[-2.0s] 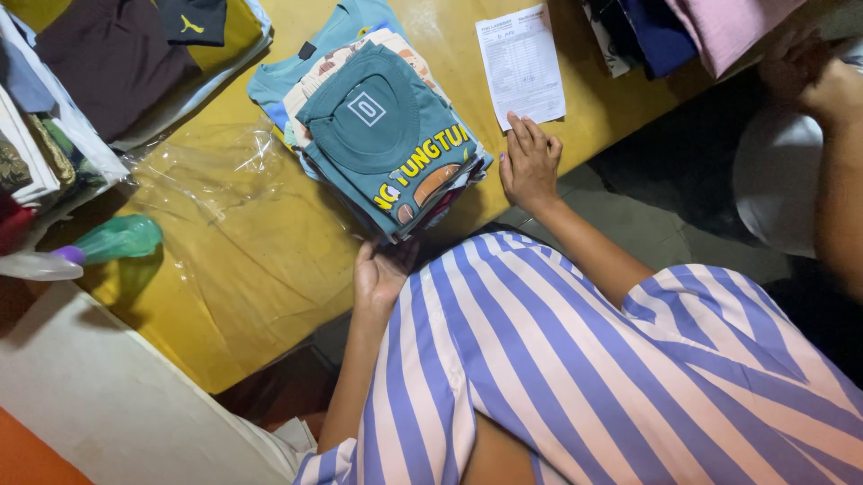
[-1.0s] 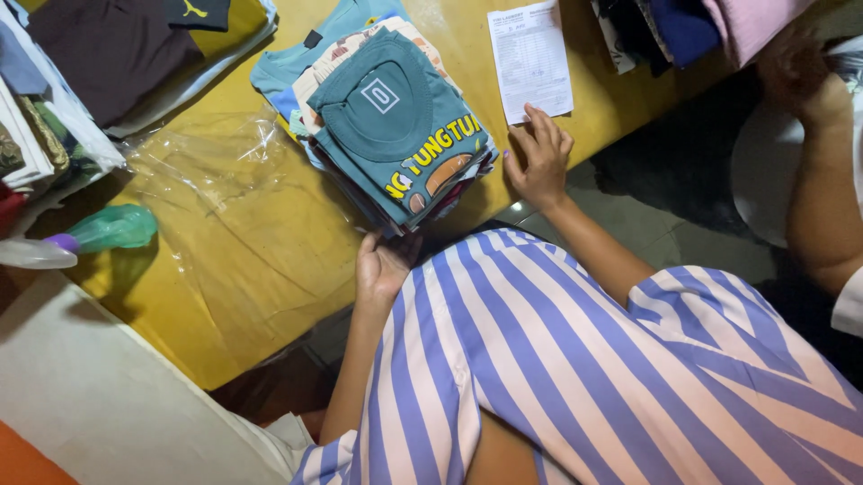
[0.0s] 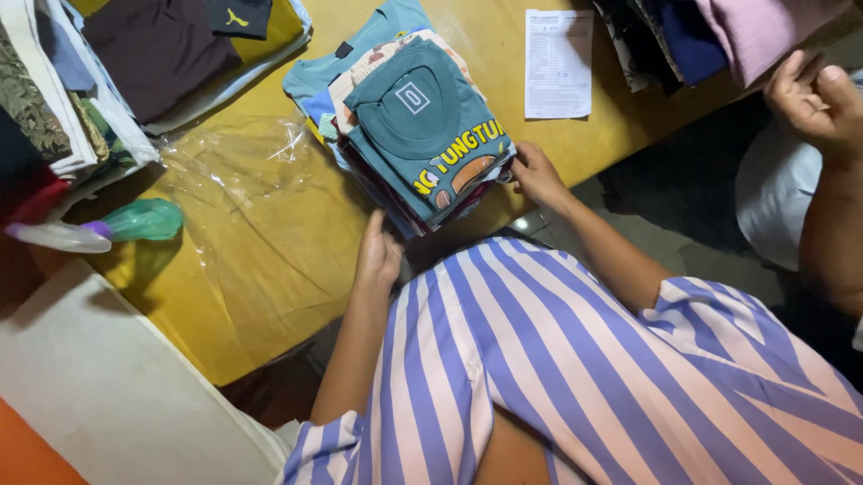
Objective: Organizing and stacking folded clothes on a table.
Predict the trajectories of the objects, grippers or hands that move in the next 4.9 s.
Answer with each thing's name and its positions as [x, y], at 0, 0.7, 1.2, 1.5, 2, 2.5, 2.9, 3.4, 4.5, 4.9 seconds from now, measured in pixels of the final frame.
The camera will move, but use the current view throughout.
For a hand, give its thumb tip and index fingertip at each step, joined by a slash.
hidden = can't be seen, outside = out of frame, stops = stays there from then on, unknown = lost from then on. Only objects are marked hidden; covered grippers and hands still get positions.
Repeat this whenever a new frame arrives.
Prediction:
clothes stack topped by teal Tung Tung shirt: [426, 128] [448, 100] [474, 132] [455, 137] [248, 259] [235, 227] [108, 257] [182, 284] stops
light blue Converse T-shirt: [334, 65] [334, 65] [334, 65] [334, 65] [334, 65] [334, 65] [334, 65] [321, 43] [339, 102] [353, 125]
left hand: [382, 208]/[397, 201] [404, 174]/[420, 173] [401, 179]/[413, 174] [415, 177]/[385, 166] [301, 242]/[299, 231] [224, 265]/[222, 259] [319, 215]/[275, 172] [261, 247]/[201, 215] [339, 204]/[356, 185] [360, 190]/[382, 177]
right hand: [511, 156]/[505, 152] [540, 133]/[484, 159] [538, 66]/[503, 88] [532, 96]/[509, 116] [305, 220]/[306, 179] [298, 196]/[293, 184] [395, 212]/[359, 180] [433, 78]/[419, 80] [394, 181]/[379, 171] [416, 181]/[402, 164]

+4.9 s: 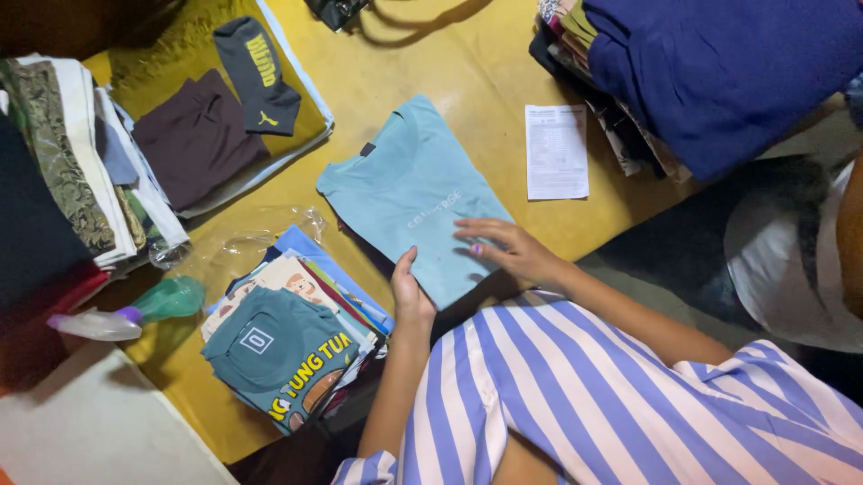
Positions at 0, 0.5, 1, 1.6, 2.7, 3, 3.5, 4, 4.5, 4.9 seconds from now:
clothes stack topped by teal Tung Tung shirt: [283, 353] [283, 353] [283, 353] [283, 353] [283, 353] [283, 353] [283, 353] [320, 292] [331, 275] [286, 314]
light blue Converse T-shirt: [418, 199] [422, 218] [441, 241] [515, 210] [793, 3] [793, 3] hidden hidden hidden hidden
folded maroon garment: [405, 277] [405, 277] [405, 277] [405, 277] [405, 277] [441, 207] [430, 210] [438, 179] stops
left hand: [412, 250]/[431, 237] [411, 260]/[425, 240] [399, 280]/[412, 248] [412, 238]/[438, 216] [679, 186]/[681, 168] [450, 228]/[413, 214] [402, 309]/[386, 282] [267, 337]/[271, 333] [256, 346]/[274, 329] [248, 376]/[285, 341]
right hand: [475, 251]/[461, 234] [481, 201]/[482, 218] [498, 197]/[469, 188] [553, 191]/[519, 156] [639, 59]/[649, 12] [490, 186]/[500, 160] [459, 206]/[458, 169] [379, 253]/[378, 250] [379, 235]/[383, 240] [371, 236]/[361, 241]

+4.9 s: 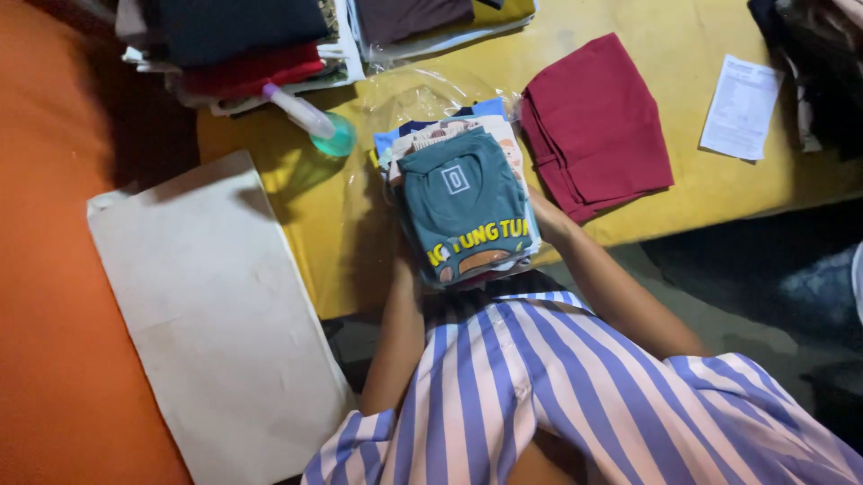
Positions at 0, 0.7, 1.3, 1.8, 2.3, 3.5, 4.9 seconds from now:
clothes stack topped by teal Tung Tung shirt: [464, 205] [642, 172] [657, 147] [651, 118] [683, 93] [679, 118] [617, 152]
left hand: [394, 261]/[420, 244] [540, 173]/[561, 160] [541, 163]/[508, 154] [635, 145]/[623, 97] [588, 150]/[547, 119] [578, 163]/[534, 143] [509, 181]/[503, 169]
right hand: [514, 173]/[489, 181] [672, 137]/[647, 135] [659, 133]/[643, 122] [637, 134]/[635, 113] [650, 130]/[658, 124] [642, 126]/[651, 87] [645, 129]/[620, 131]

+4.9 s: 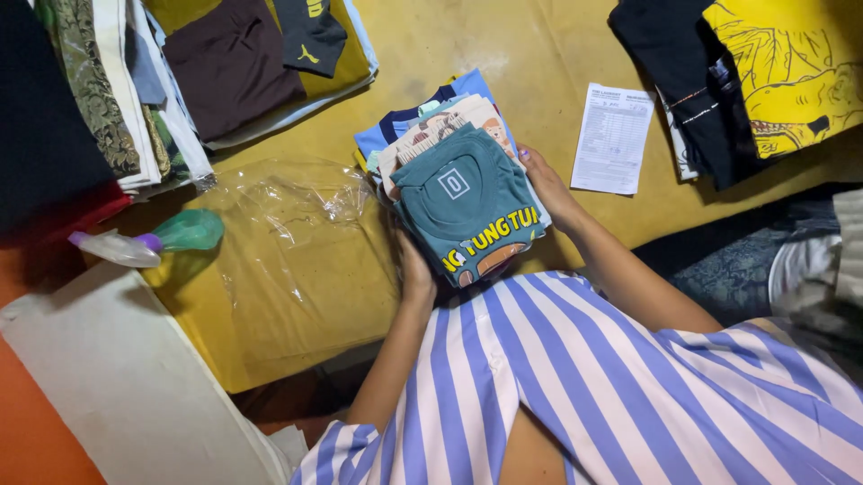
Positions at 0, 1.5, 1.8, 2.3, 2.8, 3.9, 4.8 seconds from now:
clothes stack topped by teal Tung Tung shirt: [468, 205] [462, 218] [481, 219] [503, 223] [348, 270] [326, 264] [246, 327]
clothes stack topped by blue Anniversary shirt: [618, 160] [618, 160] [618, 160] [618, 160] [618, 160] [618, 160] [557, 178]
left hand: [396, 226]/[398, 207] [405, 211]/[382, 206] [421, 204]/[397, 202] [437, 190]/[431, 188] [353, 212]/[338, 176] [348, 267]/[308, 233] [562, 232]/[555, 223]
right hand: [523, 153]/[509, 150] [521, 175]/[502, 169] [530, 173]/[512, 179] [573, 199]/[549, 192] [437, 206]/[429, 186] [421, 249]/[423, 207] [604, 182]/[628, 160]

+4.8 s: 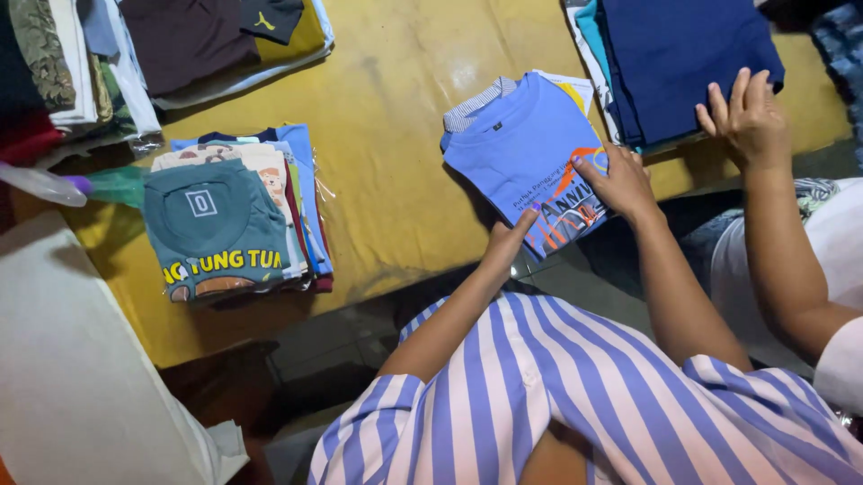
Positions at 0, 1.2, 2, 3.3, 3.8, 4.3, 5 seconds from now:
clothes stack topped by blue Anniversary shirt: [533, 162] [419, 140] [409, 111] [426, 133] [425, 138] [393, 101] [438, 125]
left hand: [533, 209]/[530, 206] [392, 221]/[383, 218] [363, 156]/[372, 146] [395, 204]/[395, 209] [379, 178]/[392, 179] [328, 134]/[353, 128] [406, 183]/[397, 187]
right hand: [575, 164]/[600, 148] [489, 188]/[499, 176] [467, 133]/[471, 123] [493, 173]/[502, 168] [465, 143]/[460, 144] [405, 86]/[400, 71] [485, 153]/[492, 125]

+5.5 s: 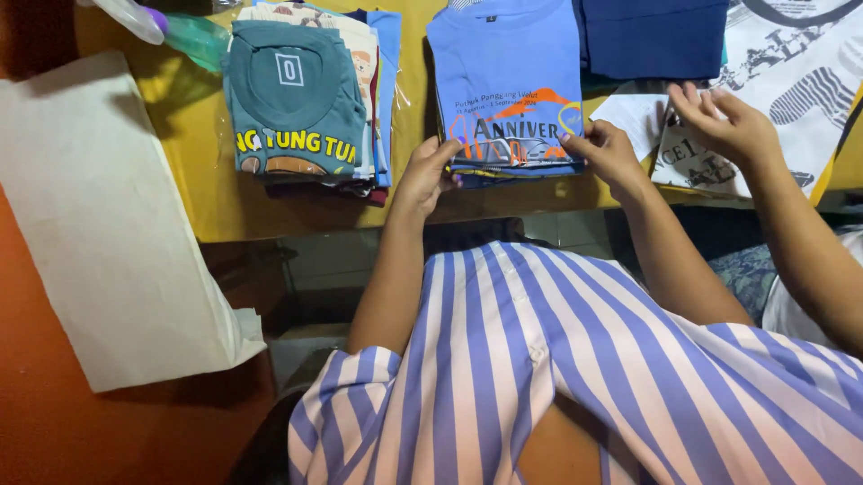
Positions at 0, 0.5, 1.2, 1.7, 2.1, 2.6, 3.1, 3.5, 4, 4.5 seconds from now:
clothes stack topped by blue Anniversary shirt: [507, 88] [522, 64] [534, 33] [512, 78] [509, 82] [513, 75] [517, 66] [520, 63] outside [495, 28]
folded denim shorts: hidden hidden hidden hidden hidden [531, 167] [531, 167] [531, 167] [505, 132] [588, 189]
left hand: [460, 139]/[463, 143] [473, 81]/[481, 88] [455, 68]/[465, 54] [465, 141]/[464, 133] [460, 146]/[446, 143] [461, 126]/[465, 137] [476, 92]/[484, 97] [486, 93]/[490, 88] [428, 5]/outside [435, 80]/[452, 71]
right hand: [565, 136]/[574, 139] [592, 85]/[578, 97] [599, 40]/[588, 16] [570, 116]/[570, 105] [563, 123]/[565, 118] [570, 100]/[568, 97] [576, 111]/[562, 124] [586, 97]/[573, 106] [542, 130]/[569, 121] [618, 198]/[607, 165]

